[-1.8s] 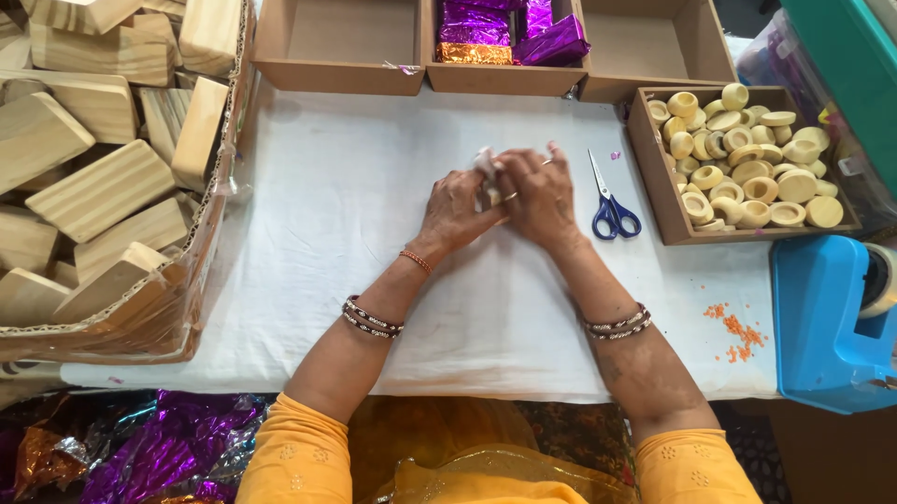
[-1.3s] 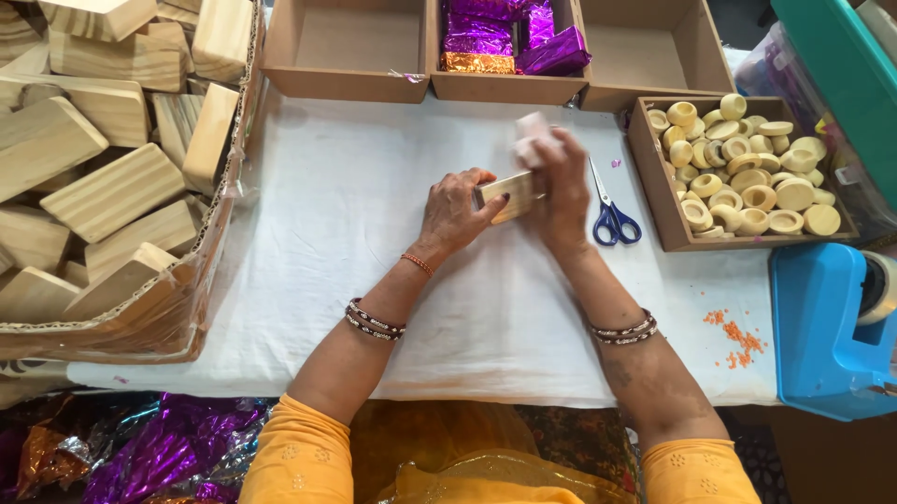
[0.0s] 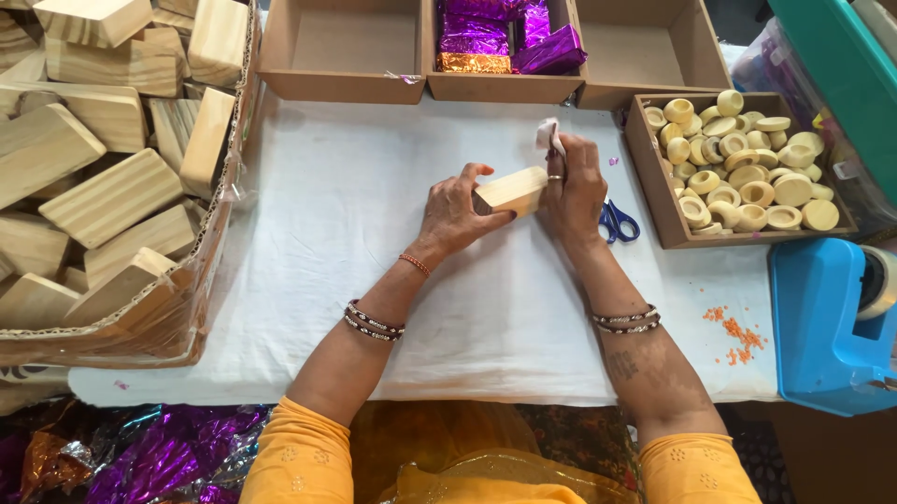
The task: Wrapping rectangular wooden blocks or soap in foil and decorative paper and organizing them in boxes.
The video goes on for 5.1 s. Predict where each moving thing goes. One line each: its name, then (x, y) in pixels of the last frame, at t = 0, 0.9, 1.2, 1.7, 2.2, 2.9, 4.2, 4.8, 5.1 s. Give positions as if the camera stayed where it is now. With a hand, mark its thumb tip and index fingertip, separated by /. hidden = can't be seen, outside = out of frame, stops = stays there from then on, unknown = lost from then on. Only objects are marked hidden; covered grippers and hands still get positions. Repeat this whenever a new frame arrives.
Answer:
rectangular wooden block: (512, 192) (518, 201) (493, 207) (504, 187) (512, 179) (513, 189) (510, 192) (489, 200) (514, 189)
pale pink cloth: (549, 136) (546, 132) (489, 168) (513, 142) (546, 142) (549, 142) (518, 154) (489, 172) (547, 145)
left hand: (510, 219)/(491, 174) (515, 245)/(502, 181) (506, 231)/(493, 191) (500, 206)/(489, 184) (505, 205)/(490, 177) (507, 216)/(494, 187) (505, 218)/(493, 188) (491, 217)/(483, 197) (503, 216)/(491, 189)
right hand: (550, 155)/(555, 140) (548, 156)/(551, 140) (501, 181)/(498, 165) (525, 167)/(524, 147) (549, 152)/(548, 139) (552, 150)/(553, 141) (529, 160)/(528, 154) (498, 181)/(498, 167) (552, 155)/(553, 147)

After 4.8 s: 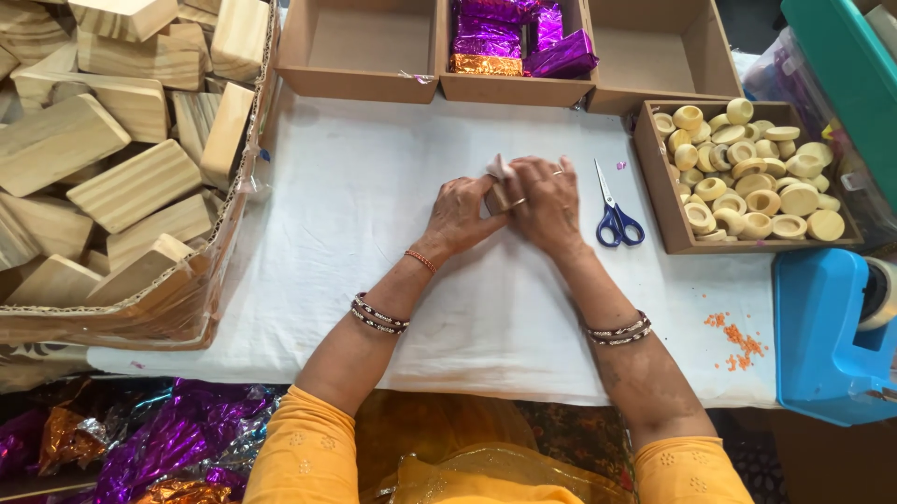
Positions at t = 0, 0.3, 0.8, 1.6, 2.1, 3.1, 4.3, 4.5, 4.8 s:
rectangular wooden block: (499, 197) (525, 187) (507, 190) (511, 185) (490, 198) (519, 193) (495, 194) (513, 185) (520, 184)
pale pink cloth: (500, 169) (559, 143) (504, 163) (519, 154) (490, 176) (552, 155) (492, 169) (530, 154) (561, 140)
left hand: (501, 215)/(494, 194) (513, 213)/(501, 186) (508, 213)/(496, 195) (501, 190)/(492, 171) (506, 216)/(491, 170) (512, 222)/(504, 181) (502, 209)/(494, 186) (510, 209)/(499, 182) (510, 209)/(500, 181)
right hand: (509, 178)/(509, 164) (564, 153)/(565, 146) (513, 176)/(514, 162) (533, 164)/(533, 152) (510, 178)/(510, 166) (557, 156)/(561, 157) (508, 179)/(508, 161) (539, 155)/(538, 152) (566, 145)/(565, 144)

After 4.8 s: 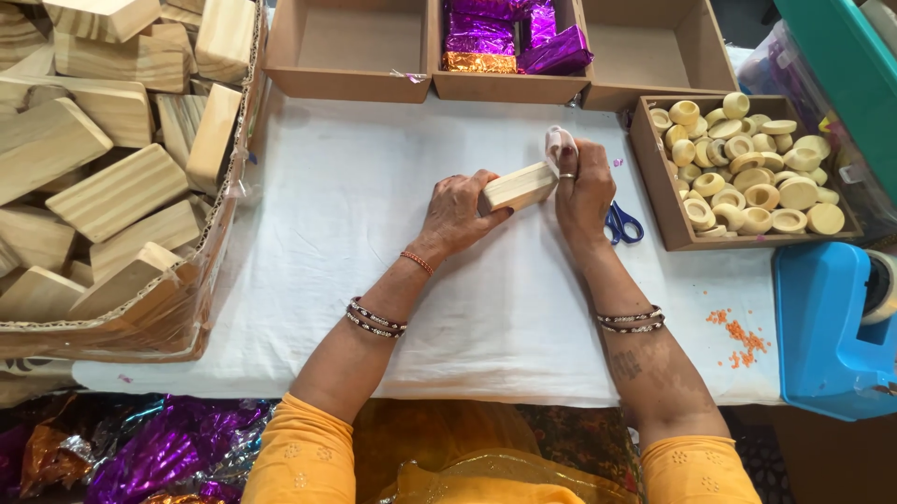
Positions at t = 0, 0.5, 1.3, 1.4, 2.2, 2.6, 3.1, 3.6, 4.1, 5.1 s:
rectangular wooden block: (519, 188) (510, 189) (508, 188) (511, 185) (511, 198) (512, 185) (486, 197) (512, 194) stops
pale pink cloth: (559, 143) (525, 157) (537, 154) (550, 149) (527, 147) (536, 150) (480, 179) (542, 133) (539, 154) (549, 146)
left hand: (509, 212)/(498, 184) (508, 212)/(497, 182) (508, 206)/(493, 174) (507, 219)/(492, 171) (506, 214)/(495, 189) (508, 198)/(496, 177) (499, 210)/(487, 190) (503, 214)/(495, 183) (501, 202)/(489, 178) (506, 220)/(489, 153)
right hand: (565, 148)/(563, 147) (534, 158)/(534, 157) (542, 159)/(545, 154) (553, 155)/(556, 150) (537, 166)/(538, 156) (548, 155)/(547, 157) (492, 194)/(496, 168) (538, 167)/(543, 143) (545, 160)/(545, 158) (547, 162)/(549, 152)

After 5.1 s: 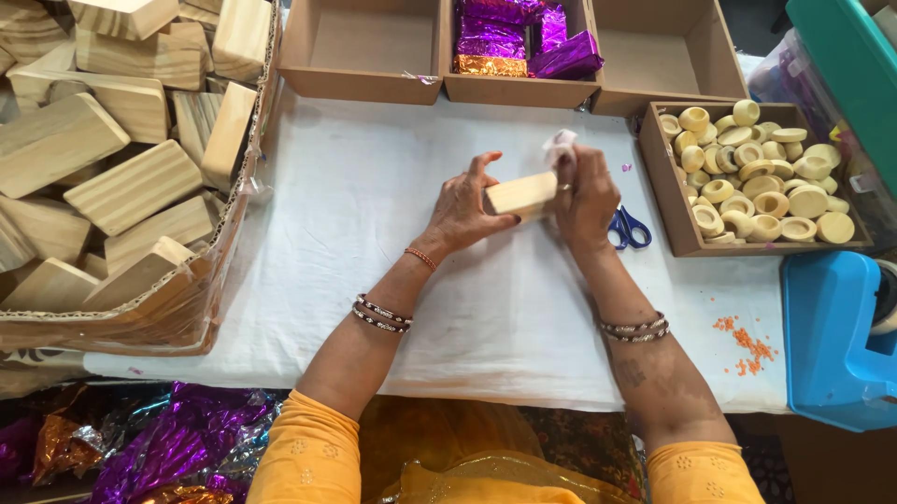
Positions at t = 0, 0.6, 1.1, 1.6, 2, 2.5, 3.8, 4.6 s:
rectangular wooden block: (521, 195) (520, 198) (516, 196) (503, 195) (521, 192) (518, 194) (510, 200) (519, 200)
pale pink cloth: (559, 147) (560, 158) (529, 168) (510, 176) (565, 153) (553, 159) (519, 178) (541, 171)
right hand: (557, 163)/(559, 153) (560, 167)/(565, 157) (536, 177)/(538, 166) (523, 184)/(524, 171) (565, 162)/(568, 156) (557, 166)/(559, 160) (525, 178)/(526, 174) (546, 168)/(548, 172)

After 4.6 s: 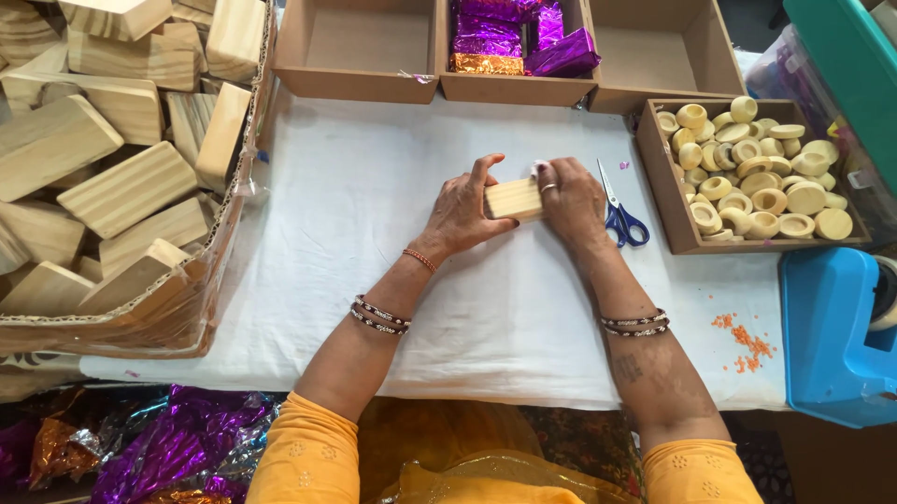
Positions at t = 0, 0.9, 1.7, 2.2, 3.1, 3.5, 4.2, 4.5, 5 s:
pale pink cloth: (538, 169) (560, 152) (527, 157) (557, 159) (495, 172) (559, 157) (562, 159) (544, 168) (556, 174)
left hand: (515, 227)/(503, 158) (516, 227)/(504, 158) (515, 228)/(503, 158) (515, 228)/(501, 152) (517, 230)/(501, 152) (519, 217)/(501, 165) (507, 209)/(505, 179) (507, 218)/(500, 174) (505, 212)/(487, 144)
right hand: (543, 166)/(545, 170) (557, 157)/(559, 151) (527, 173)/(527, 158) (558, 162)/(559, 148) (522, 179)/(519, 162) (566, 153)/(565, 152) (571, 153)/(570, 152) (556, 165)/(564, 148) (510, 194)/(521, 168)

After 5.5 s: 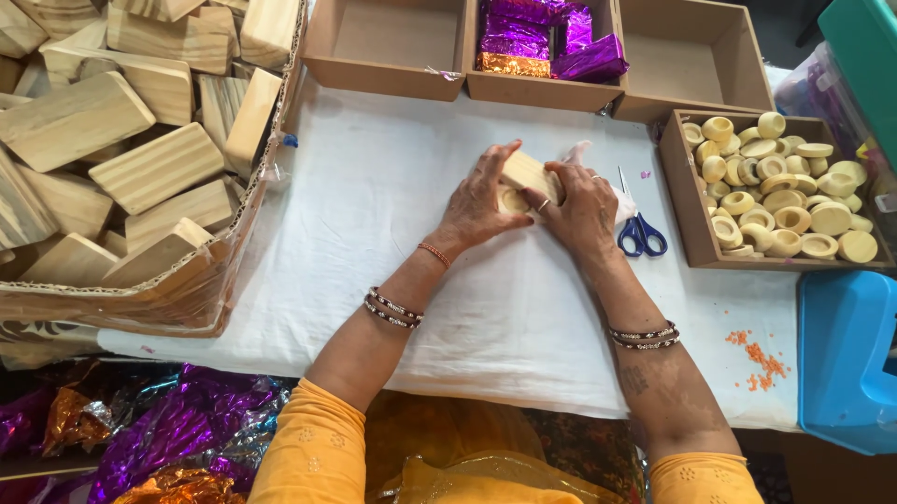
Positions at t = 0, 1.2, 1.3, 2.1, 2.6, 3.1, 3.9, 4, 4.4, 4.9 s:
pale pink cloth: (600, 179) (600, 179) (600, 179) (600, 179) (596, 178) (647, 174) stops
left hand: (532, 223)/(517, 141) (519, 218)/(522, 170) (518, 211)/(524, 166) (514, 203)/(517, 155) (513, 204)/(514, 162) (512, 202)/(514, 161) (521, 193)/(508, 172) (518, 192)/(506, 177) (514, 188)/(503, 167) (498, 171)/(482, 144)
right hand: (524, 194)/(547, 166) (539, 209)/(546, 169) (537, 210)/(546, 168) (539, 206)/(546, 162) (596, 181)/(601, 138) (537, 192)/(547, 152) (539, 191)/(547, 172) (537, 190)/(547, 174) (566, 169)/(558, 169) (571, 155)/(560, 165)

